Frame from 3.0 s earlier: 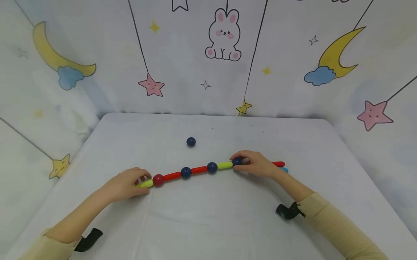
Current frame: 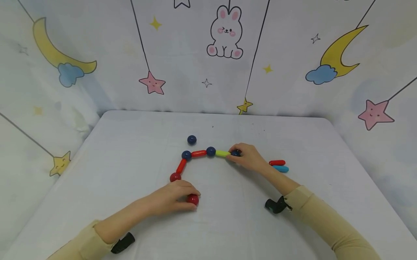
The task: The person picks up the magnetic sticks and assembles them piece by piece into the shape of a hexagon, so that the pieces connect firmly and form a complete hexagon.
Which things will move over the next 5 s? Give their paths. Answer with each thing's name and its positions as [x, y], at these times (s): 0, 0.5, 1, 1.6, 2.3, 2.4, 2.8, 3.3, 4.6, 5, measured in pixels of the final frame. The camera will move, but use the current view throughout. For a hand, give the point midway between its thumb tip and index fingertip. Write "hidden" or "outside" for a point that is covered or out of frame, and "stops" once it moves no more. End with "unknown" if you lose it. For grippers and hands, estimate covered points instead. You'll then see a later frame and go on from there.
chain of magnetic sticks and balls: [187, 156] [187, 156] [186, 157] [186, 157] [185, 155] [185, 155] [185, 155] [184, 155] [182, 157] [173, 159]
red magnetic stick: [278, 162] [278, 162] [278, 162] [278, 162] [278, 162] [276, 163] [254, 160] [239, 165] [233, 166] [224, 168]
left hand: [199, 204] [201, 205] [204, 205] [220, 188] [238, 155] [238, 155] [237, 156] [236, 156] [232, 163] [223, 165]
right hand: [230, 156] [229, 155] [229, 155] [231, 156] [269, 158] [272, 160] [253, 162] [241, 165] [232, 147] [203, 138]

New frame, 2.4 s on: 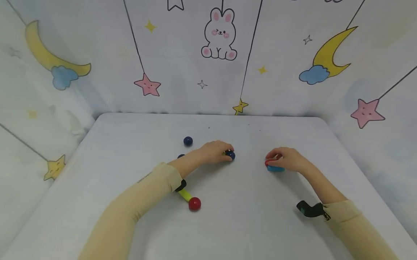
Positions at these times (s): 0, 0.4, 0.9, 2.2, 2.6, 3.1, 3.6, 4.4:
chain of magnetic sticks and balls: [182, 156] [181, 156] [181, 156] [178, 158] [169, 160] [168, 161] [170, 160] [173, 158]
dark blue magnetic ball: [231, 155] [230, 155] [229, 155] hidden hidden hidden [211, 159] [216, 156]
red magnetic stick: [271, 162] [250, 159] [235, 165] [229, 166] [220, 168] [219, 169] [220, 167] [224, 163]
dark blue magnetic ball: [188, 142] [188, 142] [188, 142] [188, 142] [188, 142] [198, 141] [231, 157] [233, 171]
left hand: [234, 156] [233, 156] [232, 156] [228, 164] [219, 165] [218, 167] [218, 165] [223, 162]
right hand: [268, 160] [249, 162] [237, 165] [228, 147] [199, 139] [198, 142] [230, 158] [233, 171]

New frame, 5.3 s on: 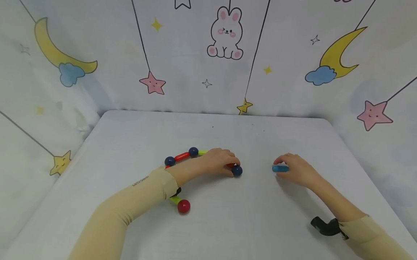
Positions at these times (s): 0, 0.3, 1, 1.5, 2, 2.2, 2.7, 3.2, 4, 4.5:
chain of magnetic sticks and balls: [181, 157] [182, 156] [182, 157] [182, 157] [183, 158] [185, 160] [187, 161] [187, 161] [192, 158] [200, 155]
dark blue magnetic ball: hidden hidden hidden [217, 154] [219, 155] [220, 156] [220, 158] [219, 159] [223, 151] [229, 146]
red magnetic stick: [229, 165] [229, 165] [228, 164] [227, 163] [227, 165] [227, 165] [225, 167] [225, 167] [230, 159] [235, 155]
dark blue magnetic ball: [237, 170] [237, 171] [237, 171] [236, 170] [236, 172] [236, 173] [235, 177] [233, 182] [239, 168] [243, 163]
light blue magnetic stick: [281, 168] [265, 176] [242, 183] [242, 184] [233, 187] [230, 187] [225, 190] [223, 190] [232, 178] [238, 173]
left hand: [237, 171] [238, 171] [238, 171] [209, 192] [196, 208] [208, 206] [216, 205] [214, 196] [190, 167] [198, 164]
right hand: [277, 170] [267, 177] [245, 179] [242, 179] [236, 186] [233, 187] [229, 190] [227, 191] [239, 171] [244, 165]

